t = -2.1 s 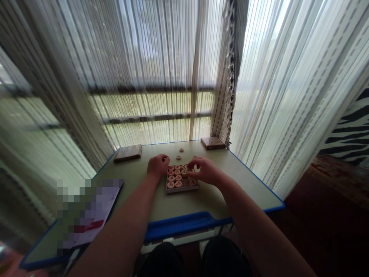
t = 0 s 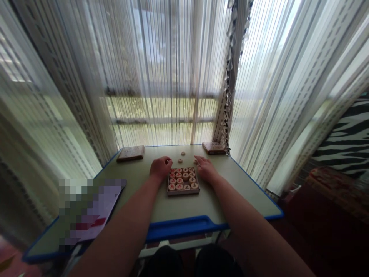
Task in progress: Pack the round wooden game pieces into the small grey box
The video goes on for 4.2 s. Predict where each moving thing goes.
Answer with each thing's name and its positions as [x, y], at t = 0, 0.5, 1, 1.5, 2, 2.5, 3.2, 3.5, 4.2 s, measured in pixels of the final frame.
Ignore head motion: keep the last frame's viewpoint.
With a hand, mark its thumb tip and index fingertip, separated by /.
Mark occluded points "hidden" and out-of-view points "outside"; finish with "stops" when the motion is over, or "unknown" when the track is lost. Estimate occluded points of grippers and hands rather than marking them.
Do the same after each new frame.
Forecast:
round wooden game piece: [196, 162] [199, 165] [187, 174] [186, 179] [187, 178] [186, 178] hidden hidden hidden
left hand: [171, 161]/[171, 161] [171, 161]/[171, 161] [171, 161]/[171, 161] [171, 161]/[171, 161] [172, 161]/[172, 162] [172, 160]/[172, 161] [172, 159]/[172, 159] [178, 159]/[179, 159] [179, 161]/[181, 162]
right hand: [199, 166]/[194, 157] [199, 166]/[198, 165] [186, 177]/[185, 173] [185, 186]/[186, 183] [185, 184]/[188, 185] [186, 183]/[186, 183] [193, 170]/[190, 170] [192, 166]/[192, 168] [194, 161]/[194, 164]

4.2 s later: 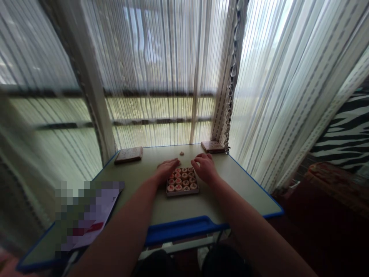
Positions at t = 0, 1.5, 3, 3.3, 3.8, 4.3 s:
round wooden game piece: [179, 162] [173, 156] [185, 163] [187, 163] [185, 174] [185, 177]
left hand: [177, 160]/[180, 161] [175, 157]/[172, 153] [186, 167]/[188, 162] [187, 166]/[188, 162] [175, 161]/[179, 159] [175, 162]/[180, 161]
right hand: [193, 160]/[193, 163] [191, 163]/[191, 164] [189, 167]/[189, 162] [189, 167]/[187, 162] [186, 179]/[186, 173] [186, 183]/[186, 176]

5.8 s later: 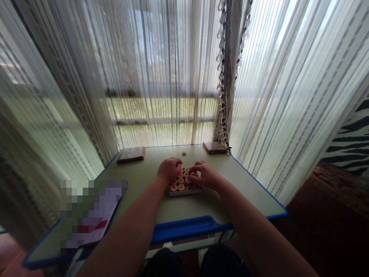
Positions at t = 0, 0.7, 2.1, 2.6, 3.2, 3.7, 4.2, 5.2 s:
left hand: [179, 163]/[182, 164] [185, 172]/[186, 164] [181, 165]/[182, 164] [174, 162]/[177, 162] [176, 162]/[178, 163] [175, 176]/[183, 164] stops
right hand: [189, 179]/[189, 176] [193, 175]/[189, 176] [192, 172]/[189, 171] [193, 173]/[190, 170] [194, 165]/[193, 163] [196, 162]/[195, 165] [196, 162]/[195, 166] [196, 176]/[192, 171]

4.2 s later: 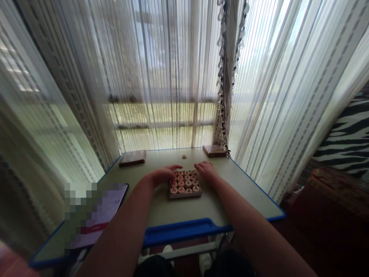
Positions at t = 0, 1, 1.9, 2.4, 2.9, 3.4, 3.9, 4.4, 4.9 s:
left hand: [174, 180]/[184, 168] [175, 177]/[183, 167] [170, 160]/[172, 162] [172, 159]/[173, 163] [171, 159]/[173, 164] [172, 159]/[173, 165] [174, 161]/[173, 163] [181, 160]/[181, 159] [183, 161]/[180, 160]
right hand: [195, 165]/[195, 168] [195, 179]/[192, 174] [196, 169]/[195, 168] [191, 157]/[188, 150] [191, 159]/[189, 155] [190, 161]/[189, 158] [190, 159]/[188, 158] [180, 161]/[179, 157] [181, 160]/[181, 158]

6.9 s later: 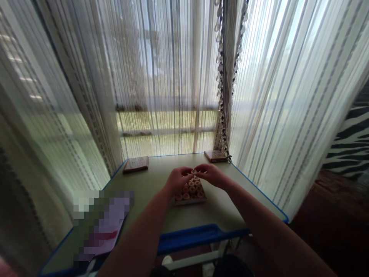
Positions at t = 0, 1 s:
round wooden game piece: [194, 172] [197, 183]
left hand: [195, 175]/[195, 171] [200, 186]/[196, 182]
right hand: [195, 174]/[194, 172] [200, 186]/[197, 182]

